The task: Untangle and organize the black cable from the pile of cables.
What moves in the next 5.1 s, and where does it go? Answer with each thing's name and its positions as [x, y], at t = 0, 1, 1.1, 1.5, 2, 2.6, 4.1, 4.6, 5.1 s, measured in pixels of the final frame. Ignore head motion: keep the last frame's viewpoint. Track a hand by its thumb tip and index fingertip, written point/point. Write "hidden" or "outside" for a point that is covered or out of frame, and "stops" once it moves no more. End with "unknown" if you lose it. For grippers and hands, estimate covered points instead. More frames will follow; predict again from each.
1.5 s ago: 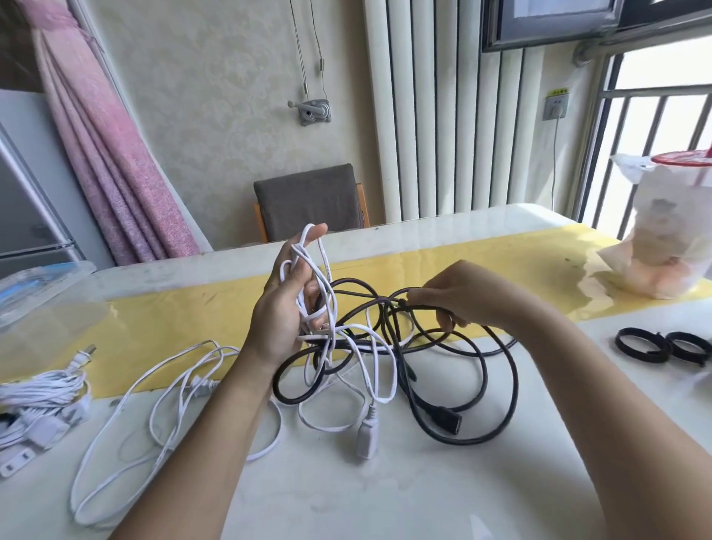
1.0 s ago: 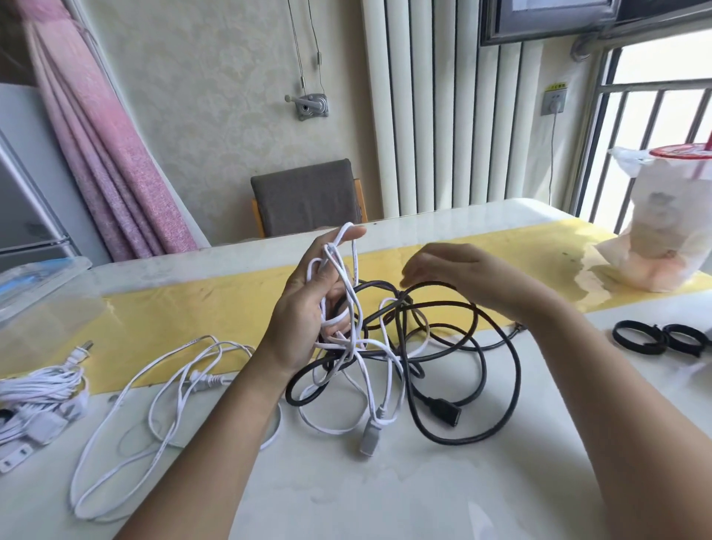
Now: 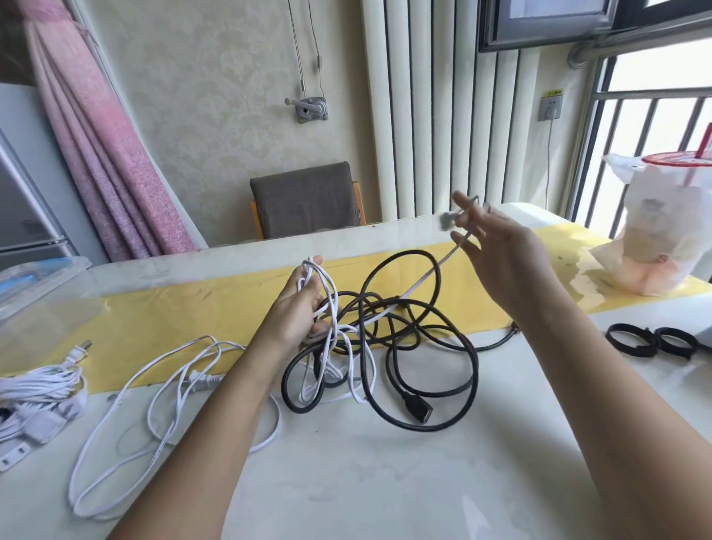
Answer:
black extension cable: [406, 340] [444, 314] [450, 312] [448, 313] [444, 328] [442, 320] [426, 300] [425, 317] [437, 326]
long white extension cord: [332, 334] [325, 305] [338, 303] [338, 298] [380, 307] [367, 304] [308, 302] [299, 278] [337, 340]
left hand: [320, 271]/[332, 253] [328, 275]/[349, 284] [339, 277]/[357, 290] [327, 289]/[336, 303] [416, 313]/[391, 285] [372, 303]/[372, 320] [295, 284]/[317, 288] [286, 258]/[294, 271] [346, 331]/[342, 345]
right hand: [463, 212]/[459, 221] [452, 262]/[433, 258] [473, 252]/[449, 249] [447, 260]/[458, 260] [397, 256]/[394, 255] [421, 284]/[428, 288] [485, 243]/[472, 241] [452, 224]/[447, 227] [433, 261]/[478, 287]

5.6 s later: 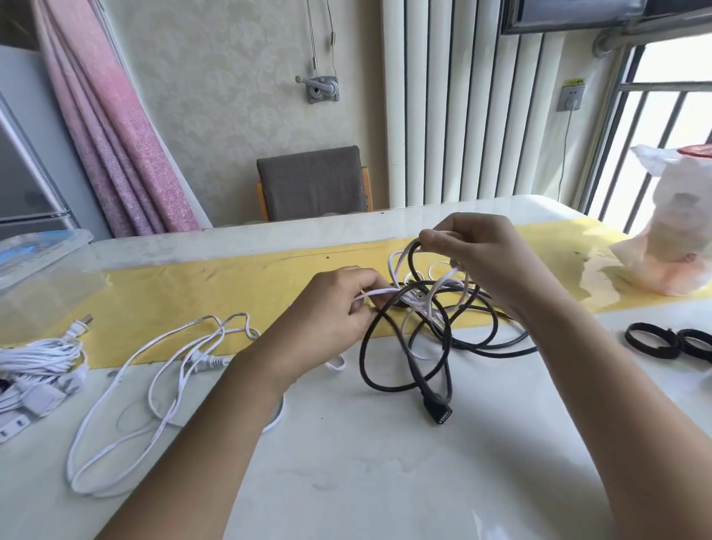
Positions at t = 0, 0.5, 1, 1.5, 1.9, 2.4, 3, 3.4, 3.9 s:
black extension cable: [434, 317] [419, 328] [410, 324] [421, 334] [422, 332] [437, 332] [403, 320] [394, 320] [395, 330]
long white extension cord: [373, 295] [368, 306] [346, 295] [338, 329] [366, 304] [387, 288] [358, 296] [355, 292] [359, 302]
left hand: [367, 303]/[395, 302] [386, 268]/[408, 268] [386, 287]/[378, 286] [385, 284]/[389, 280] [377, 265]/[382, 274] [422, 291]/[368, 276] [379, 262]/[327, 261] [376, 261]/[332, 268] [374, 259]/[349, 269]
right hand: [417, 235]/[423, 249] [378, 258]/[408, 256] [389, 292]/[421, 276] [408, 273]/[398, 264] [408, 294]/[396, 294] [398, 248]/[415, 273] [407, 249]/[405, 259] [391, 276]/[395, 256] [367, 283]/[371, 296]

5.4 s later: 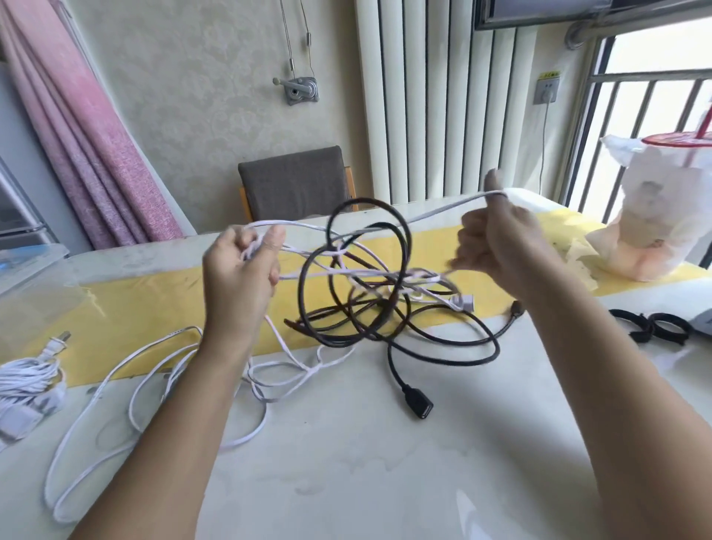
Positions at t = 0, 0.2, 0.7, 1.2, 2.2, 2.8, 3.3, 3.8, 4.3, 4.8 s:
black extension cable: [378, 301] [376, 302] [360, 300] [322, 300] [324, 318] [304, 317] [319, 286] [311, 322] [290, 308] [362, 287]
long white extension cord: [300, 267] [299, 262] [287, 266] [250, 277] [247, 326] [250, 352] [226, 288] [235, 316] [238, 330] [248, 286]
left hand: [273, 225]/[247, 249] [267, 223]/[238, 255] [240, 236]/[223, 271] [190, 243]/[169, 286] [205, 256]/[192, 294] [203, 259]/[187, 298] [168, 254]/[165, 289] [190, 249]/[179, 282] [187, 232]/[180, 266] [226, 241]/[205, 279]
right hand: [483, 169]/[486, 221] [501, 182]/[532, 199] [501, 202]/[500, 212] [457, 200]/[488, 229] [512, 228]/[496, 216] [339, 288]/[341, 315] [507, 191]/[483, 198] [440, 239]/[416, 239] [305, 362]/[353, 373] [418, 203]/[406, 240]

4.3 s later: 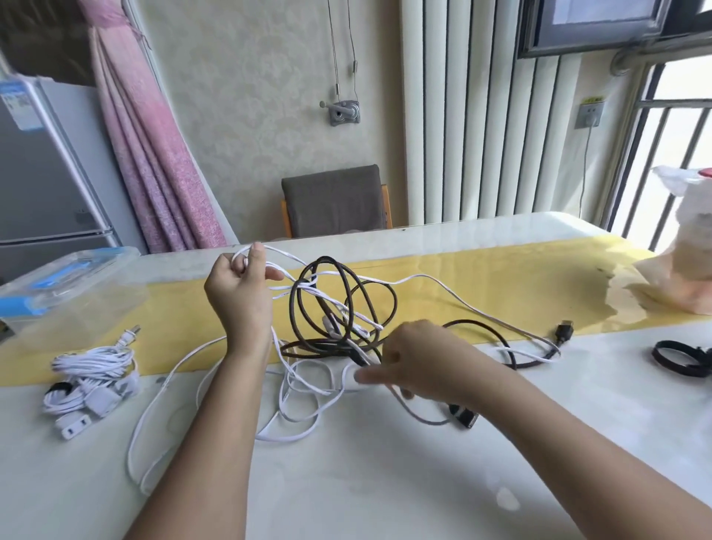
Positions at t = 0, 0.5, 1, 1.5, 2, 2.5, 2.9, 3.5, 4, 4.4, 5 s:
black extension cable: [345, 317] [413, 302] [385, 358] [396, 340] [393, 323] [363, 348] [381, 358] [391, 369] [379, 387] [425, 314] [422, 350]
long white extension cord: [298, 334] [310, 295] [323, 375] [374, 306] [339, 342] [306, 356] [344, 334] [331, 333] [330, 341] [288, 309] [300, 358]
left hand: [257, 243]/[250, 273] [289, 253]/[271, 286] [404, 326]/[370, 301] [395, 298]/[376, 286] [361, 271]/[349, 274] [303, 222]/[318, 280] [349, 272]/[323, 308] [324, 244]/[309, 289] [352, 235]/[334, 288] [198, 221]/[222, 264] [380, 307]/[383, 304]
right hand: [358, 368]/[401, 383] [471, 227]/[458, 261] [407, 276]/[396, 305] [433, 272]/[424, 291] [440, 237]/[429, 269] [529, 278]/[540, 301] [401, 298]/[381, 291] [465, 279]/[469, 292] [361, 350]/[355, 334] [530, 276]/[507, 285] [441, 282]/[461, 295]

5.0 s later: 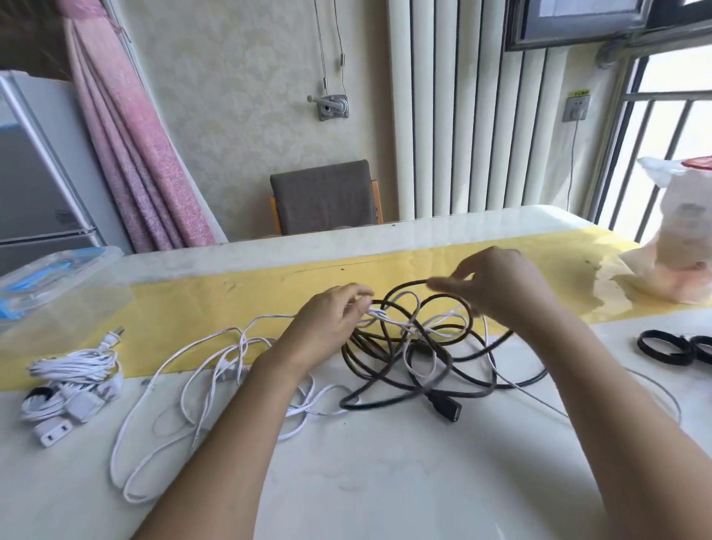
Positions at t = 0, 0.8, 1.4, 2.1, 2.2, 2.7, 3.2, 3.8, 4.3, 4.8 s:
black extension cable: [412, 345] [444, 328] [471, 380] [457, 346] [458, 346] [451, 375] [401, 334] [407, 342] [407, 360] [398, 358]
long white extension cord: [289, 356] [366, 282] [410, 313] [398, 284] [399, 279] [297, 379] [368, 302] [309, 364] [390, 311] [387, 309]
left hand: [370, 303]/[373, 300] [356, 246]/[365, 272] [418, 314]/[447, 295] [394, 268]/[398, 290] [386, 269]/[397, 292] [462, 354]/[412, 277] [378, 343]/[361, 282] [407, 283]/[378, 276] [413, 296]/[414, 286] [371, 279]/[381, 295]
right hand: [430, 276]/[450, 289] [486, 268]/[486, 271] [414, 328]/[416, 296] [449, 262]/[457, 244] [443, 256]/[449, 242] [389, 294]/[396, 272] [417, 282]/[409, 285] [394, 275]/[391, 289] [420, 251]/[418, 269] [397, 269]/[386, 290]

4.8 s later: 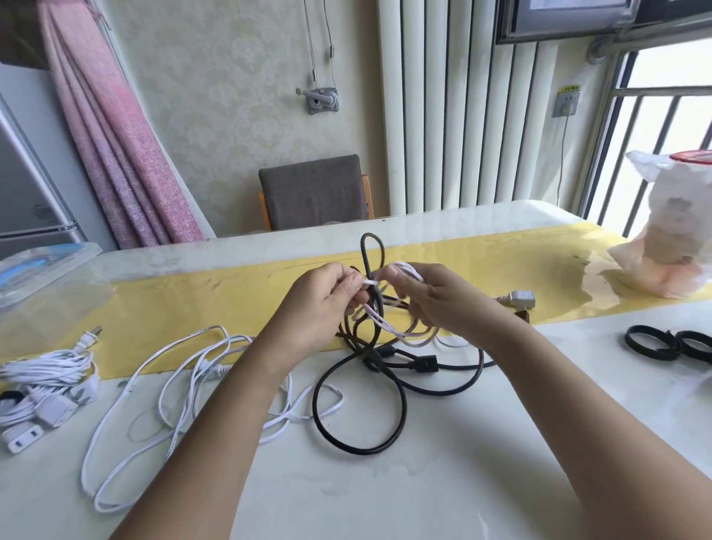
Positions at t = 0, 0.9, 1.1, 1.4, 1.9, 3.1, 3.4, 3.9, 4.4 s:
black extension cable: [384, 356] [408, 347] [404, 344] [407, 349] [403, 333] [413, 349] [443, 345] [375, 295] [375, 329]
long white extension cord: [373, 306] [357, 336] [360, 339] [363, 345] [381, 328] [396, 299] [408, 277] [220, 317] [219, 333]
left hand: [357, 276]/[367, 292] [381, 314]/[353, 333] [362, 303]/[368, 319] [374, 291]/[378, 309] [407, 297]/[372, 286] [426, 285]/[413, 276] [406, 278]/[411, 289] [167, 210]/[164, 215] [216, 187]/[180, 206]
right hand: [383, 265]/[372, 286] [385, 302]/[377, 314] [377, 306]/[378, 320] [367, 325]/[365, 331] [400, 283]/[391, 291] [407, 240]/[379, 272] [450, 213]/[415, 222] [551, 165]/[536, 162] [536, 141]/[601, 109]

